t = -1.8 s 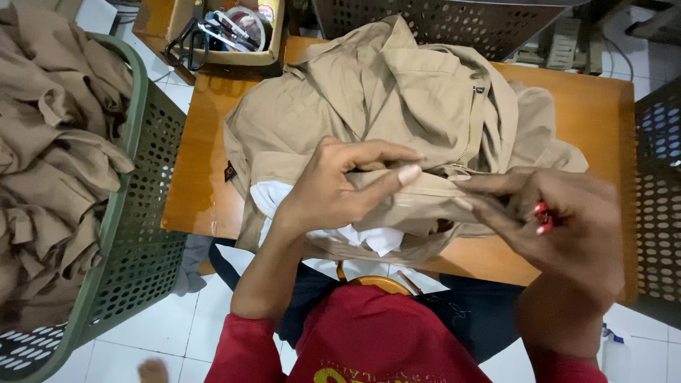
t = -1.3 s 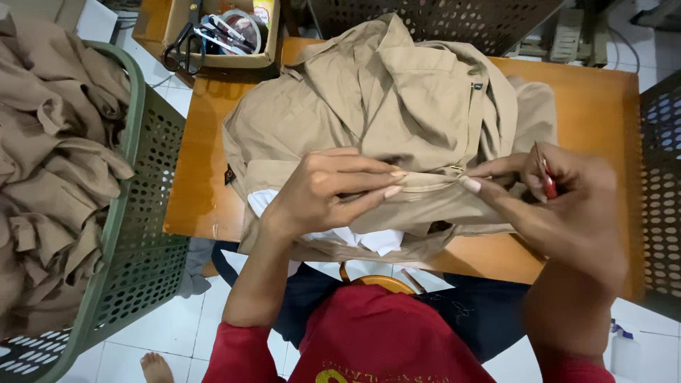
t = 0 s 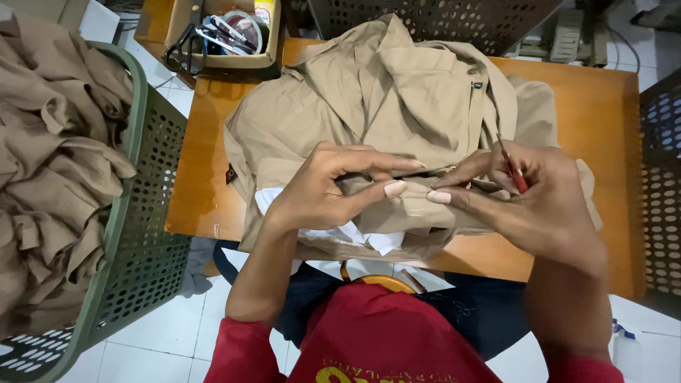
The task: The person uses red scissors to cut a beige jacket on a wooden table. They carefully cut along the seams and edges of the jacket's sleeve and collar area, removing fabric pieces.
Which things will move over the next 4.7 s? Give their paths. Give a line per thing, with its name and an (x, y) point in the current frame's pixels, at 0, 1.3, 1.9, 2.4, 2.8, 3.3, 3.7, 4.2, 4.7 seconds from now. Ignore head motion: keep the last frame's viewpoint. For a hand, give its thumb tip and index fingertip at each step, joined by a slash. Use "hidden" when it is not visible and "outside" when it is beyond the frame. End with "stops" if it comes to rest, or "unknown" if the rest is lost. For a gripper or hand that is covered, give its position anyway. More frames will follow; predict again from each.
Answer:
red thread-snip scissors: (513, 170) (531, 202) (478, 227) (477, 225) (483, 234) (454, 250) (479, 245) (488, 224) (477, 209)
left hand: (401, 187)/(417, 164) (402, 180)/(402, 177) (415, 188)/(414, 188) (415, 192)/(414, 191) (416, 192)/(416, 191) (414, 195)/(416, 191) (418, 202)/(424, 197) (421, 198)/(421, 179) (419, 206)/(424, 192)
right hand: (444, 197)/(517, 197) (507, 212)/(520, 213) (449, 214)/(494, 252) (449, 213)/(497, 253) (444, 224)/(491, 244) (429, 218)/(442, 194) (444, 208)/(451, 202) (452, 190)/(459, 194) (442, 185)/(444, 188)

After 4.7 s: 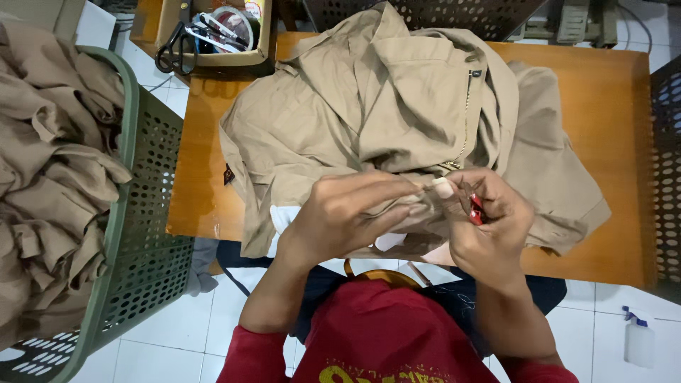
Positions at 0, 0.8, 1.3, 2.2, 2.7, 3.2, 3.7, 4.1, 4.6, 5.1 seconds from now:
red thread-snip scissors: (475, 205) (510, 258) (534, 248) (544, 202) (530, 190) (514, 214) (545, 235) (524, 241) (526, 246) (520, 239)
left hand: (412, 206)/(417, 191) (413, 220)/(418, 212) (432, 239)/(433, 212) (426, 235)/(436, 209) (434, 234)/(442, 220) (449, 230)/(450, 229) (450, 223)/(446, 226) (459, 232)/(463, 231) (461, 235)/(462, 234) (459, 230)/(463, 229)
right hand: (438, 182)/(441, 184) (501, 264)/(494, 221) (468, 218)/(484, 224) (481, 200)/(487, 214) (472, 185)/(475, 201) (466, 197)/(469, 212) (516, 241)/(523, 187) (508, 244)/(501, 205) (507, 255)/(497, 210) (501, 246)/(496, 201)

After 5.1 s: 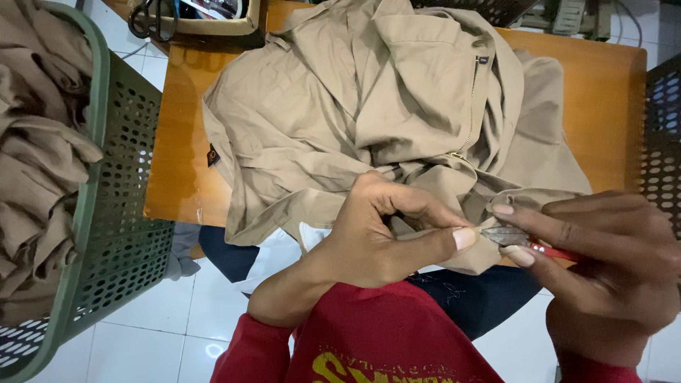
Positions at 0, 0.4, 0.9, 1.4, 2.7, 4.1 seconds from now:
red thread-snip scissors: (531, 244) (530, 240) (525, 236) (523, 238) (528, 214) (677, 167)
left hand: (471, 233)/(475, 232) (472, 229)/(476, 229) (473, 229)/(473, 229) (470, 229)/(474, 228) (454, 227)/(463, 212) (377, 209)/(371, 155)
right hand: (509, 250)/(507, 202) (504, 241)/(501, 201) (504, 235)/(500, 205) (500, 238)/(495, 206) (482, 229)/(481, 194) (621, 150)/(628, 170)

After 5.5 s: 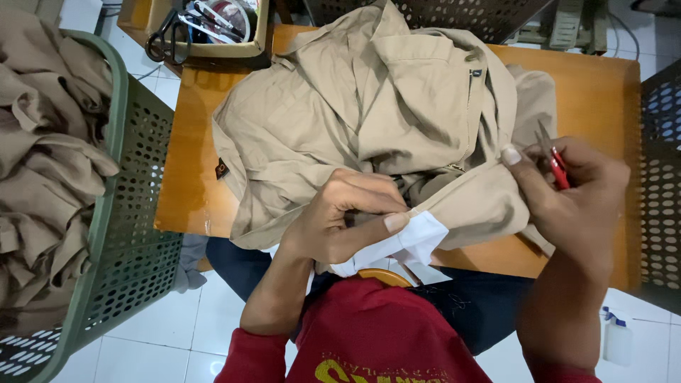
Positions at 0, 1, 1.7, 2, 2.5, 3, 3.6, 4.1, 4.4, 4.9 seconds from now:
red thread-snip scissors: (554, 160) (494, 269) (524, 232) (527, 246) (490, 244) (489, 242) (486, 241) (489, 242) (521, 270) (490, 257)
left hand: (405, 219)/(411, 227) (431, 224)/(440, 221) (444, 232)/(440, 228) (442, 225)/(438, 225) (448, 225)/(434, 220) (449, 224)/(435, 217) (448, 224)/(436, 220) (445, 224)/(435, 219) (443, 223)/(436, 217) (431, 206)/(435, 196)
right hand: (510, 153)/(533, 168) (453, 221)/(446, 213) (478, 213)/(474, 206) (499, 256)/(499, 223) (473, 245)/(495, 232) (470, 243)/(496, 231) (469, 240)/(488, 238) (469, 238)/(489, 233) (460, 252)/(495, 210) (462, 215)/(464, 213)

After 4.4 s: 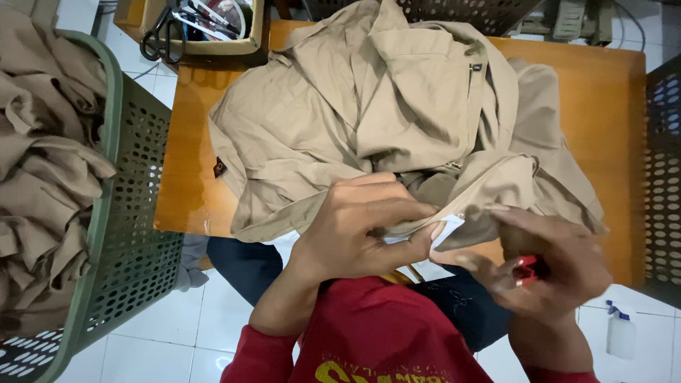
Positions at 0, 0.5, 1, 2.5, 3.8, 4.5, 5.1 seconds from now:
red thread-snip scissors: (521, 271) (489, 258) hidden (603, 193) (532, 205) (513, 192) (504, 197)
left hand: (440, 226)/(433, 219) (429, 208)/(433, 198) (419, 167)/(423, 162) (340, 208)/(344, 181) (342, 194)/(336, 192) (398, 225)/(394, 191) (399, 209)/(412, 198)
right hand: (459, 253)/(494, 211) (461, 216)/(463, 213) (507, 204)/(507, 234) (503, 160)/(554, 201) (455, 200)/(530, 224) (444, 183)/(511, 213) (439, 188)/(490, 213)

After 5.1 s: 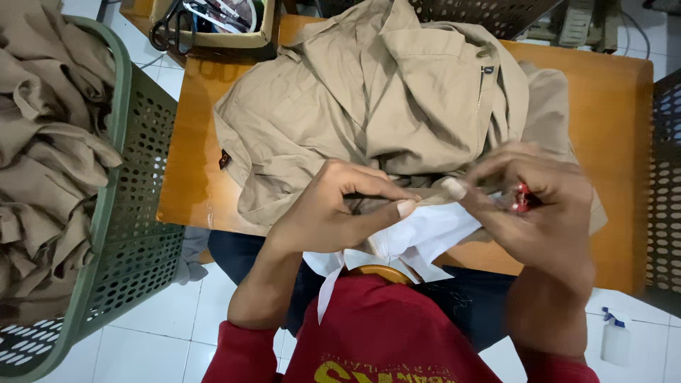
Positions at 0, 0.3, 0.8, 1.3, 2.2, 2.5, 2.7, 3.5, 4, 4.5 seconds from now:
red thread-snip scissors: (518, 199) (500, 212) (506, 196) (482, 208) (476, 225) (462, 224) (499, 214) (549, 187) (533, 184) (496, 211)
left hand: (412, 207)/(425, 197) (413, 212)/(428, 193) (366, 220)/(371, 195) (372, 228)/(375, 201) (378, 226)/(379, 207) (392, 210)/(398, 177) (387, 215)/(380, 167) (372, 199)/(366, 208) (372, 195)/(368, 204) (409, 197)/(407, 187)
right hand: (452, 188)/(503, 215) (434, 209)/(487, 227) (442, 193)/(507, 216) (432, 202)/(481, 218) (410, 212)/(472, 236) (407, 212)/(442, 232) (431, 204)/(486, 230) (481, 187)/(556, 204) (475, 181)/(536, 201) (460, 208)/(481, 224)

